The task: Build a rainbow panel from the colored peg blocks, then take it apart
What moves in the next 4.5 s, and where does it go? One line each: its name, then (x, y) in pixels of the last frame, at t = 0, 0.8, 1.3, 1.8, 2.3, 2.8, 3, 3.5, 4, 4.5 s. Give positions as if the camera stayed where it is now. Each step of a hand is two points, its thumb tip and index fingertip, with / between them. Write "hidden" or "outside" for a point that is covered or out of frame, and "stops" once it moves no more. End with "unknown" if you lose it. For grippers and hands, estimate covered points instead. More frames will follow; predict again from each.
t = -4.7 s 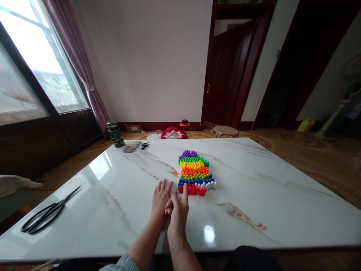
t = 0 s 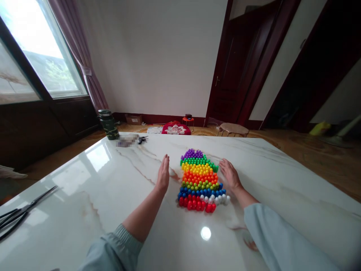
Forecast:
left hand: (166, 158)/(167, 154) (175, 150)/(179, 147) (177, 151)/(181, 147) unknown
right hand: (227, 160)/(221, 158) (218, 154)/(208, 152) (217, 155)/(208, 152) (215, 155)/(207, 152) (215, 155)/(208, 151) (216, 155)/(209, 150) (220, 154)/(213, 149) (215, 156)/(207, 152) (215, 156)/(206, 152) (223, 151)/(210, 149)

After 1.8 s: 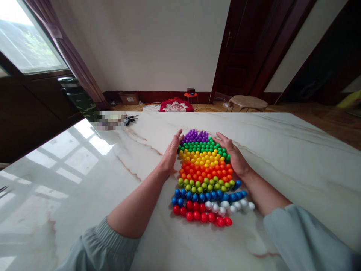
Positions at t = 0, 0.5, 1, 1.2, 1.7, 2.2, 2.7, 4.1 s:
right hand: (230, 140)/(216, 134) (230, 139)/(217, 133) (232, 138)/(220, 132) (237, 137)/(226, 129) (230, 140)/(216, 134) (229, 141)/(215, 134) (243, 132)/(221, 129) (226, 128)/(205, 130)

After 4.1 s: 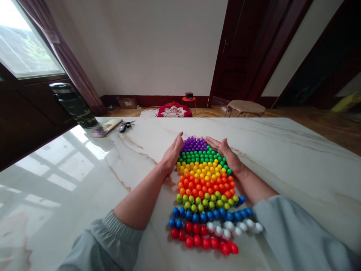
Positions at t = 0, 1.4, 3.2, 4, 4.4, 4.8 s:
left hand: (180, 137)/(183, 133) (184, 139)/(188, 135) (147, 137)/(158, 133) (147, 216)/(153, 191) (146, 216)/(154, 191) (163, 227)/(155, 193)
right hand: (227, 136)/(204, 137) (223, 137)/(205, 136) (247, 133)/(228, 131) (282, 208)/(250, 190) (278, 208)/(247, 191) (269, 209)/(243, 186)

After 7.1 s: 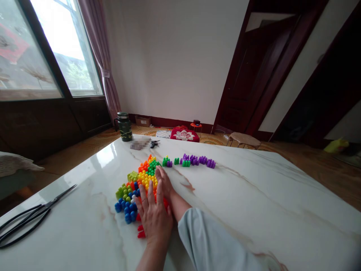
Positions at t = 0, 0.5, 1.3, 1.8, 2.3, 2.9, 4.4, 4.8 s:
rainbow colored peg blocks: (144, 188) (145, 186) (148, 186) (145, 185) (145, 185) (141, 190) (157, 189) (174, 197)
left hand: (166, 200)/(162, 181) (169, 200)/(166, 183) (169, 200)/(167, 185) (169, 200)/(164, 184) (169, 199)/(165, 184) (170, 209)/(176, 197) (159, 165)/(160, 161) (181, 168)/(177, 163)
right hand: (157, 168)/(155, 165) (209, 152)/(206, 156) (176, 166)/(177, 160) (178, 157)/(177, 155) (169, 152)/(167, 162) (210, 214)/(210, 198) (173, 176)/(177, 166) (187, 176)/(192, 169)

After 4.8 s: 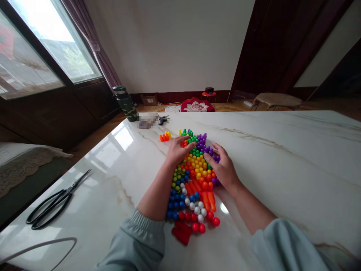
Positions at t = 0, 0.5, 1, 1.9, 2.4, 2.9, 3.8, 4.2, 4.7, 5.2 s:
rainbow colored peg blocks: (192, 181) (200, 181) (207, 186) (207, 186) (210, 189) (209, 189) (216, 190) (214, 181) (224, 197) (211, 195)
left hand: (197, 145)/(191, 139) (197, 168)/(197, 142) (212, 157)/(210, 140) (220, 144)/(214, 138) (193, 135)/(193, 133) (192, 139)/(191, 135) (205, 204)/(198, 167) (205, 183)/(204, 163) (212, 179)/(214, 167) (192, 168)/(197, 166)
right hand: (205, 154)/(211, 144) (206, 175)/(211, 147) (218, 155)/(219, 143) (225, 148)/(229, 139) (227, 147)/(227, 143) (226, 146)/(224, 145) unknown

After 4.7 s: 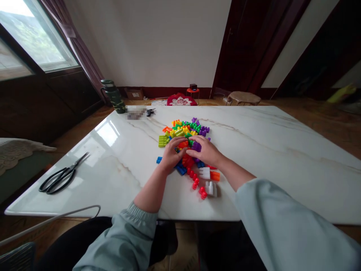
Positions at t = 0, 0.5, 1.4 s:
left hand: (187, 147)/(188, 141) (174, 143)/(177, 142) (173, 144)/(167, 137)
right hand: (187, 152)/(188, 140) (188, 198)/(185, 173) (188, 125)/(192, 121)

